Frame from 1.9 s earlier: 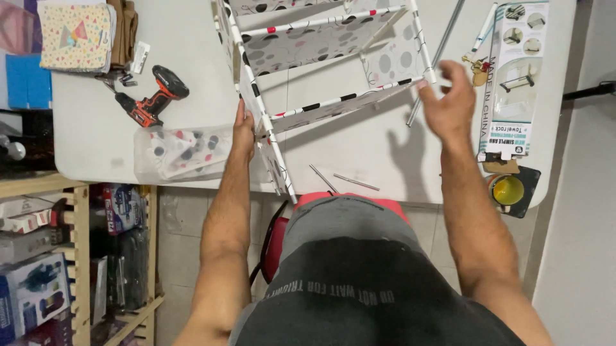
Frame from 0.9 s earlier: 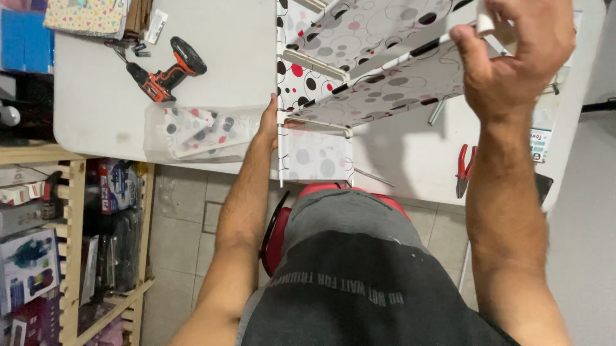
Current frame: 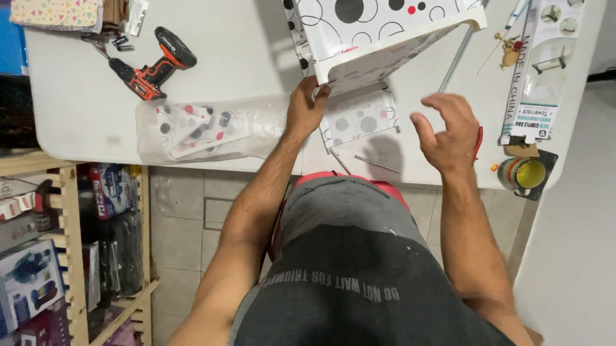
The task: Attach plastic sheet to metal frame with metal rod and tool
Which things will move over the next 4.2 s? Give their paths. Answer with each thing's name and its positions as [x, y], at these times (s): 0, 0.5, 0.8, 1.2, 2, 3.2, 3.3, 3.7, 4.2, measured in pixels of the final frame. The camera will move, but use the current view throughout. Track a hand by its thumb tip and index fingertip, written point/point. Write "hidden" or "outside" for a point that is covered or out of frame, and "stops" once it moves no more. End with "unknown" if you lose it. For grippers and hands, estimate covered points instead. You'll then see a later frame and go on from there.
polka-dot shelf rack: [371, 46] [352, 60] stops
clear plastic bag of patterned sheets: [207, 130] [207, 130] [207, 130] [207, 130] [207, 130] [234, 128] [249, 131] [257, 135] [268, 128]
polka-dot plastic sheet: hidden hidden hidden hidden hidden [202, 109] [202, 109] [221, 114] [238, 108]
short metal rod: [341, 162] [341, 162] [341, 165] [349, 168] [395, 150] [361, 133] stops
short metal rod: [377, 164] [377, 164] [377, 164] [380, 163] [424, 143] stops
left hand: [331, 88]/[325, 77] [332, 139]/[331, 138] [348, 168]/[345, 164] [359, 175]/[356, 172] [389, 173]/[383, 159] [190, 120]/[198, 122] [203, 120]/[206, 119] [225, 130]/[226, 131] [210, 119]/[209, 120]
right hand: [413, 112]/[422, 103] [402, 201]/[401, 192] [391, 182]/[393, 175] [390, 170]/[391, 167] [418, 172]/[417, 171] [267, 135]/[256, 123] [234, 127]/[232, 123] [234, 112]/[230, 113] [272, 109]/[267, 108]

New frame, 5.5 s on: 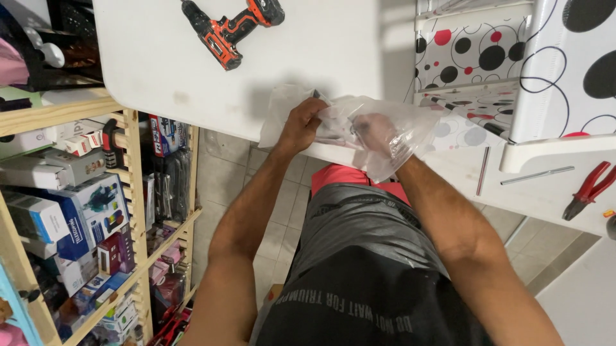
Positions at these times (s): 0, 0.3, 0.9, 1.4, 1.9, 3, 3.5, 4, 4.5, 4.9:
clear plastic bag of patterned sheets: [346, 127] [349, 127] [351, 120] [350, 122] [349, 127] [321, 109] stops
polka-dot plastic sheet: [346, 125] [347, 120] [357, 107] [364, 116] [383, 125] [411, 196] [479, 216] [508, 231] [509, 270] [503, 271]
short metal rod: [483, 171] [483, 171] [483, 171] [483, 171] [483, 171] [483, 171] [478, 161] [546, 217] [601, 307] [611, 315]
left hand: [318, 115]/[330, 106] [309, 109]/[319, 101] [300, 100]/[308, 94] [323, 119]/[336, 97] [350, 123]/[349, 110] [425, 176]/[434, 178] [470, 192]/[484, 185] [527, 198]/[523, 200] [552, 228]/[542, 227] [549, 232]/[540, 225]
right hand: [354, 108]/[350, 97] [366, 105]/[360, 92] [417, 113]/[417, 98] [376, 129]/[393, 117] [409, 115]/[412, 115] [462, 210]/[469, 196] [476, 172]/[480, 172] [549, 233]/[535, 219] [599, 304]/[588, 293] [613, 312]/[599, 303]

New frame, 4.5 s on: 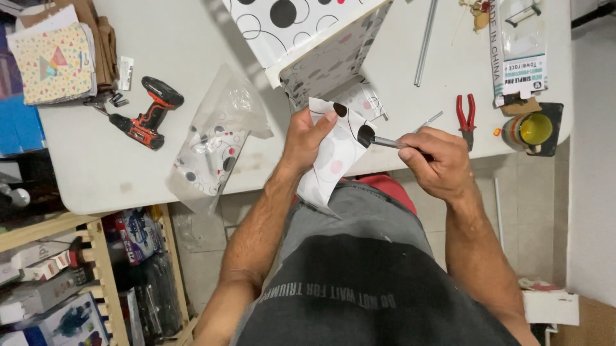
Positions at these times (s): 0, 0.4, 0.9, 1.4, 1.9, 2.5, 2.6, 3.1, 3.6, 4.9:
polka-dot plastic sheet: [334, 156] [321, 153] [321, 154] [318, 154] [317, 154] [317, 154] [317, 154] [316, 154] [326, 160] [297, 191]
short metal rod: [397, 145] [386, 138] [385, 134] [385, 134] [384, 134] [384, 133] [383, 133] [382, 135] [369, 151] [361, 146]
left hand: [336, 111]/[338, 117] [322, 109]/[326, 112] [324, 106]/[325, 112] [314, 105]/[316, 112] [316, 108]/[319, 115] [315, 104]/[316, 115] [316, 105]/[316, 116] [317, 109]/[318, 119] [325, 116]/[319, 104] [304, 136]/[328, 138]
right hand: [397, 145]/[394, 145] [388, 137]/[386, 140] [381, 131]/[381, 133] [385, 130]/[388, 135] [383, 131]/[387, 135] [383, 130]/[387, 135] [382, 130]/[386, 135] [381, 131]/[384, 136] [350, 144]/[361, 159] [367, 142]/[366, 147]

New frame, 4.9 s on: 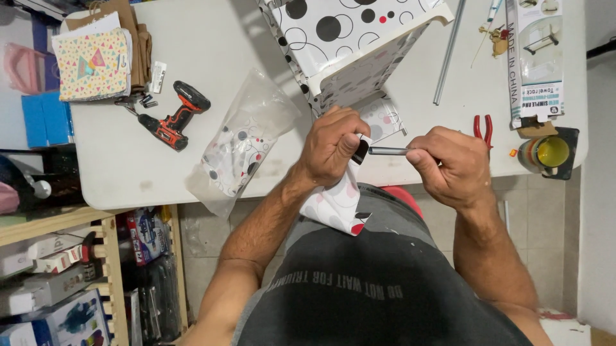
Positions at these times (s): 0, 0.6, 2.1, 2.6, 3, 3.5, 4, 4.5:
polka-dot plastic sheet: [339, 190] [338, 190] [340, 190] [339, 191] [341, 189] [343, 189] [343, 186] [370, 168]
short metal rod: [400, 152] [401, 151] [403, 150] [401, 149] [403, 144] [405, 142] [400, 137] [390, 144]
left hand: [353, 137]/[368, 142] [351, 136]/[368, 141] [362, 138]/[368, 140] [363, 138]/[368, 143] [360, 126]/[370, 146] [365, 133]/[367, 142] [376, 136]/[374, 134] [378, 150]/[370, 146]
right hand: [407, 148]/[403, 154] [407, 146]/[403, 154] [408, 145]/[406, 155] [404, 143]/[404, 151] [404, 146]/[411, 138] [406, 146]/[421, 137] [401, 142]/[420, 137] [405, 145]/[411, 145]

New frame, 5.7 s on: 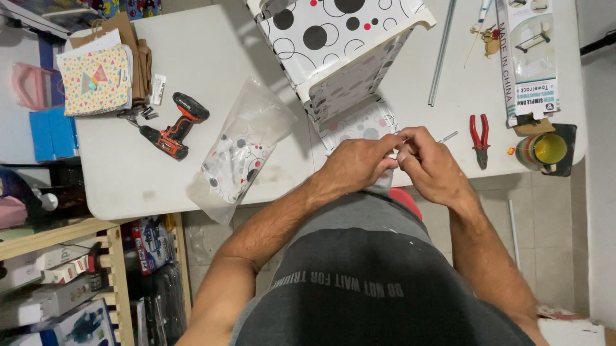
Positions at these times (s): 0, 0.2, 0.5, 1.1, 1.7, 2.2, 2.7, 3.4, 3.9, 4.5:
polka-dot shelf rack: [339, 53] [339, 53] [339, 53] [339, 53] [341, 23] [338, 6] [327, 13] [326, 16] [326, 59] [326, 59]
polka-dot plastic sheet: [382, 176] [382, 158] [336, 154] [371, 166] [410, 145] [423, 91] [431, 92] [428, 85] stops
short metal rod: [397, 150] [394, 143] [386, 158] [407, 143] [447, 108] [449, 64] [452, 61] stops
short metal rod: [444, 139] [444, 139] [444, 139] [444, 139] [444, 139] [444, 139] [444, 139] [444, 139] [444, 139] [433, 154]
left hand: [395, 164]/[395, 150] [379, 157]/[374, 151] [398, 162]/[384, 159] [381, 133]/[382, 132] [428, 98]/[429, 63] [456, 1]/[415, 21] [438, 11]/[406, 20] [443, 10]/[410, 20] [406, 130]/[401, 134] [365, 134]/[366, 125]
right hand: [405, 156]/[401, 140] [406, 138]/[419, 127] [393, 132]/[401, 110] [402, 139]/[399, 118] [435, 98]/[427, 84] [441, 53]/[429, 46] [444, 48]/[434, 51] [508, 57]/[458, 75] [419, 158]/[426, 151] [425, 162]/[424, 159]

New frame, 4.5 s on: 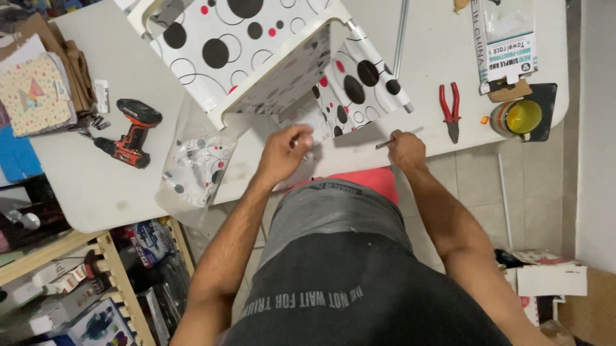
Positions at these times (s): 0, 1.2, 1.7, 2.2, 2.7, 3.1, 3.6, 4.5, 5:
polka-dot plastic sheet: [358, 88] [338, 104] [337, 105] [334, 107] [332, 109] [332, 108] [321, 121] [355, 113] [359, 110]
short metal rod: [398, 139] [320, 184] [327, 178] [327, 180] [328, 182] [329, 183] [343, 159] [364, 159] [369, 164]
left hand: [310, 141]/[311, 130] [316, 132]/[321, 133] [313, 130]/[317, 133] [315, 131]/[317, 137] [313, 132]/[315, 139] [313, 131]/[316, 138] [315, 173]/[294, 184] [328, 141]/[331, 138] [333, 144]/[334, 140]
right hand: [394, 144]/[394, 140] [344, 179]/[335, 177] [345, 172]/[341, 169] [343, 172]/[340, 169] [344, 172]/[340, 169] [342, 172]/[341, 173] [331, 154]/[343, 175] [368, 163]/[363, 145] [366, 167]/[360, 153]

